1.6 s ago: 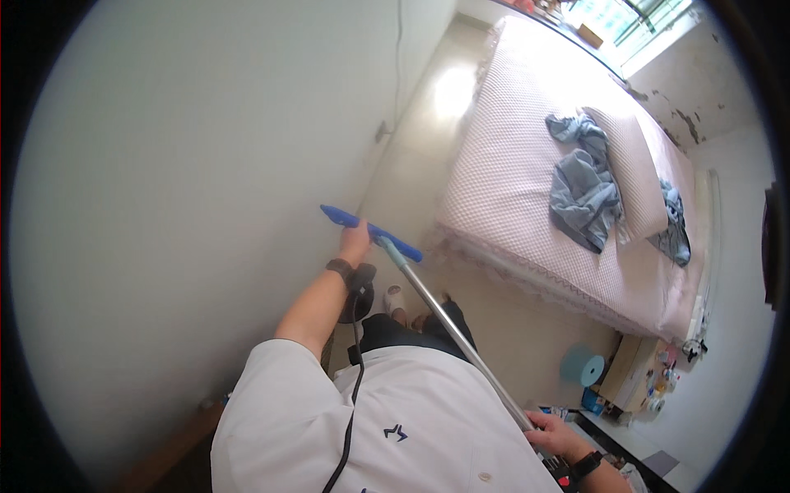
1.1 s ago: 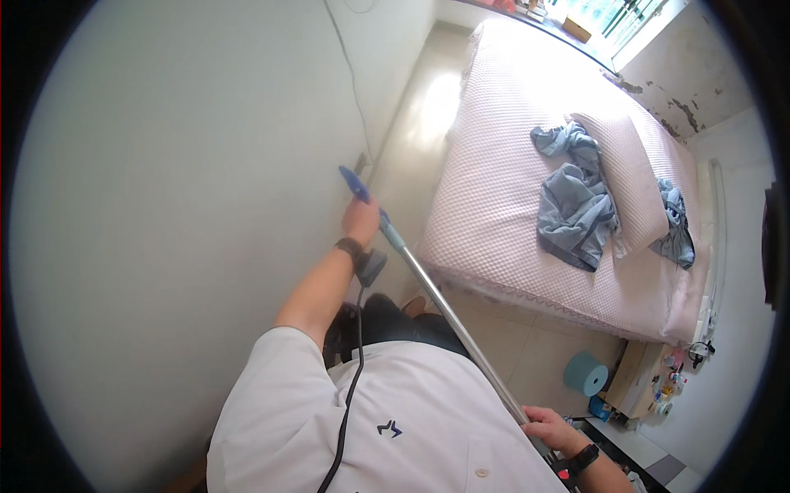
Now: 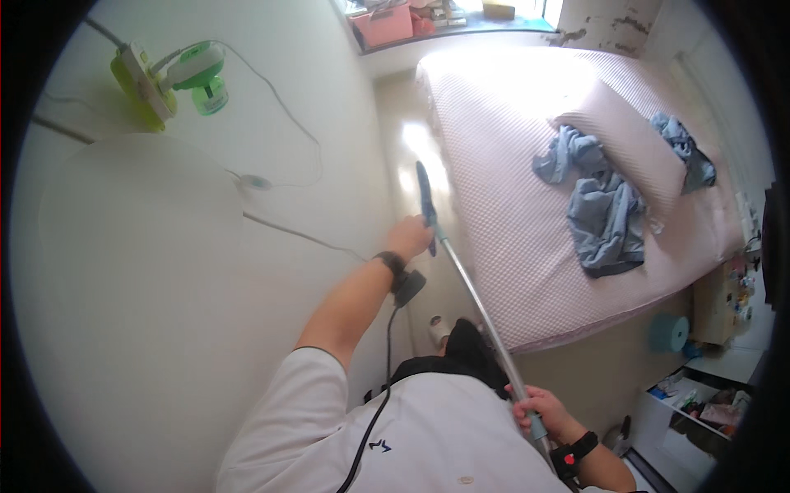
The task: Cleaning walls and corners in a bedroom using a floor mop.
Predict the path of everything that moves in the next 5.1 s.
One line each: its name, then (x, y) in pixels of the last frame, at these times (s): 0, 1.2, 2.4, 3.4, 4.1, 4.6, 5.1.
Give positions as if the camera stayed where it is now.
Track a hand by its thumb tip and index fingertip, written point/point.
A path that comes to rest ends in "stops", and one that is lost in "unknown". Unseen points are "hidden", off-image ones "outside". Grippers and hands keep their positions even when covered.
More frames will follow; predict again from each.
blue-headed mop with metal pole: (481, 311) (455, 138) (430, 32) (442, 9) (474, 1) (515, 1) (544, 22)
left hand: (435, 230)/(425, 224) (407, 143)/(401, 145) (387, 54)/(388, 60) (411, 14)/(417, 20) (454, 3)/(458, 11) (522, 10)/(517, 15) (555, 18)/(553, 25)
right hand: (521, 405)/(508, 392) (507, 191)/(494, 194) (435, 36)/(428, 45) (435, 7)/(430, 15) (464, 0)/(460, 6) outside outside

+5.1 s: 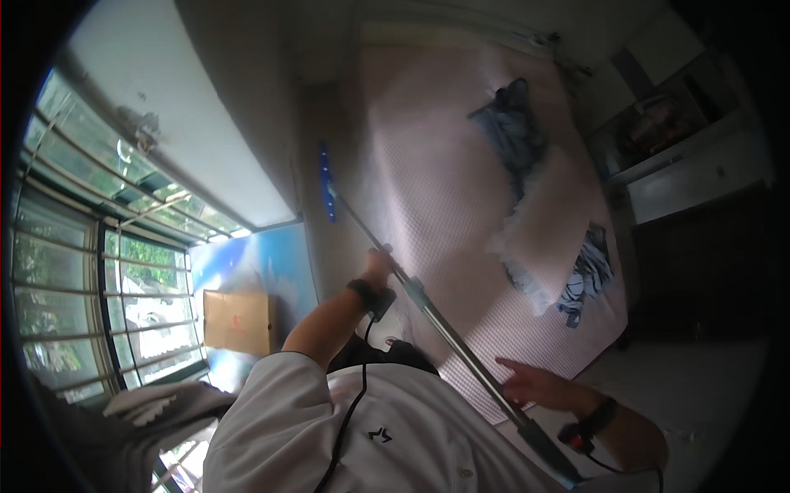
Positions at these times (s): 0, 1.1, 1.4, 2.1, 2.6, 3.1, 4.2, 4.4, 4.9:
blue-headed mop with metal pole: (397, 271) (345, 174) (355, 141) (339, 106) (328, 117) (363, 216) (369, 261) (363, 236) (357, 148)
left hand: (388, 245)/(387, 249) (372, 205)/(361, 193) (366, 162)/(353, 156) (351, 129)/(340, 125) (340, 145)/(327, 139) (386, 237)/(377, 238) (398, 303)/(392, 312) (386, 264)/(384, 270) (369, 161)/(367, 166)
right hand: (505, 393)/(498, 363) (444, 286)/(440, 265) (388, 209)/(392, 196) (355, 153)/(361, 140) (336, 166)/(348, 164) (413, 304)/(425, 283) (409, 283)/(413, 286) (416, 274)/(416, 281) (403, 213)/(400, 218)

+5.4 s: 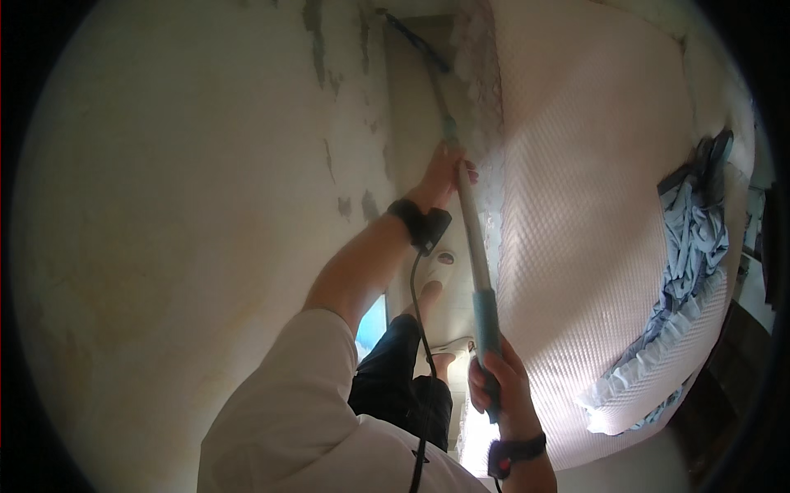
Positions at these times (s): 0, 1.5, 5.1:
blue-headed mop with metal pole: (454, 148) (480, 90) hidden
left hand: (465, 153)/(463, 151) (507, 120)/(494, 85) unknown
right hand: (487, 360)/(480, 332) (722, 315)/(710, 211) unknown

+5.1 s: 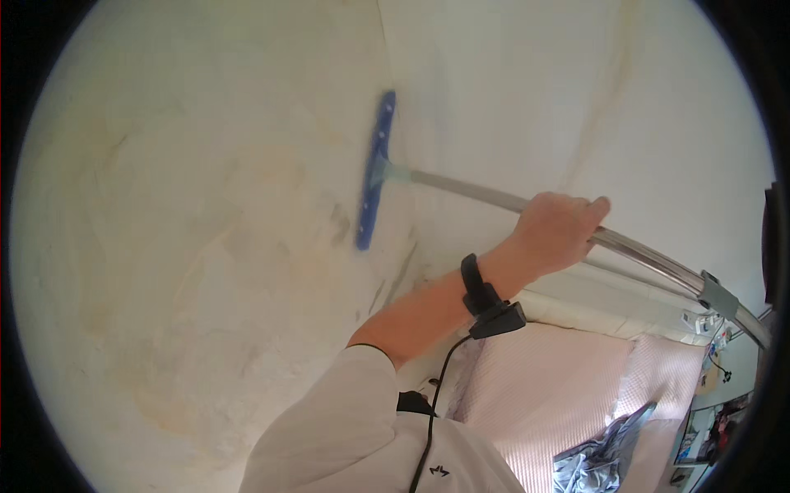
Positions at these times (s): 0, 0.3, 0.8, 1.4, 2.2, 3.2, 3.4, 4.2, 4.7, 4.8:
blue-headed mop with metal pole: (623, 245) (608, 250) (598, 225) (555, 85) (532, 280) (593, 256) (556, 308) (438, 396) (464, 393) (451, 394)
left hand: (587, 231)/(594, 215) (628, 269)/(642, 249) (613, 204)/(625, 201) outside (533, 264)/(534, 260) (617, 198)/(623, 197) (577, 279)/(581, 275) (450, 391)/(450, 388) (480, 377)/(478, 374) (464, 379)/(462, 377)

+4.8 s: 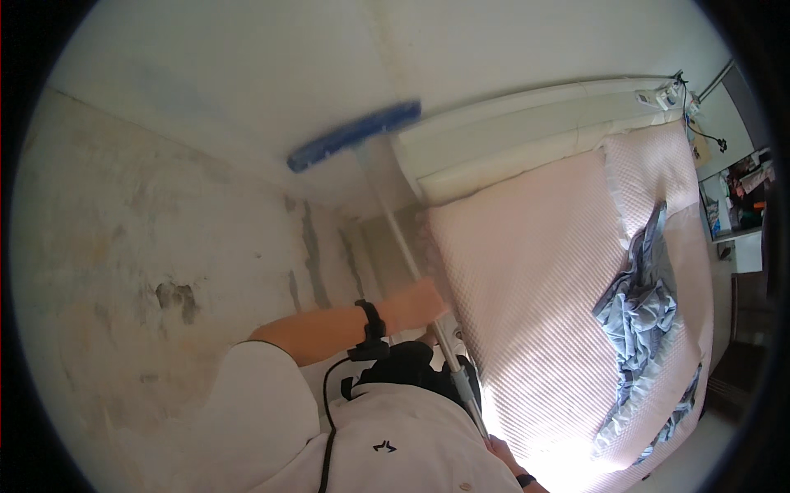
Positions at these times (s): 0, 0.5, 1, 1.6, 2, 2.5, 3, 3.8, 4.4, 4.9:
blue-headed mop with metal pole: (438, 328) (446, 331) (446, 311) (440, 194) (468, 280) (456, 171) outside outside hidden (431, 84)
left hand: (436, 311)/(432, 310) (442, 323)/(442, 318) (438, 298)/(435, 298) (395, 181)/(397, 166) (455, 273)/(455, 270) (432, 172)/(449, 152) unknown
right hand: (481, 438)/(484, 443) (505, 435)/(517, 438) (503, 418)/(514, 422) (545, 332)/(561, 336) (548, 387)/(550, 392) (552, 339)/(554, 340) (479, 212)/(487, 222) (531, 291)/(529, 296) (323, 100)/(343, 122) (520, 317)/(518, 309)

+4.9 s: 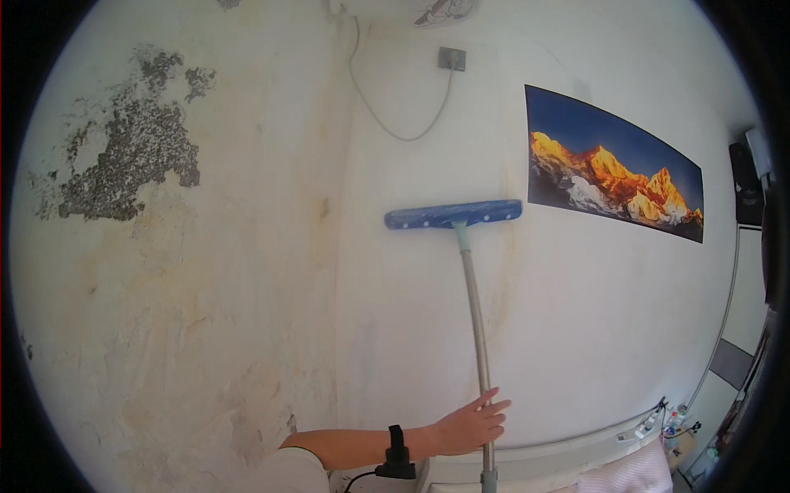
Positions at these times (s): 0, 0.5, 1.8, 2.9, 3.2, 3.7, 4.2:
blue-headed mop with metal pole: (486, 425) (532, 305) (494, 248) (498, 239) (441, 324) (389, 299) (397, 354)
left hand: (487, 436)/(487, 432) (522, 281)/(545, 239) (476, 338)/(484, 303) (464, 355)/(467, 324) (465, 359)/(472, 332) (417, 322)/(418, 308) (419, 380)/(421, 360)
right hand: outside outside (518, 424)/(519, 430) (512, 419)/(508, 424) outside outside outside

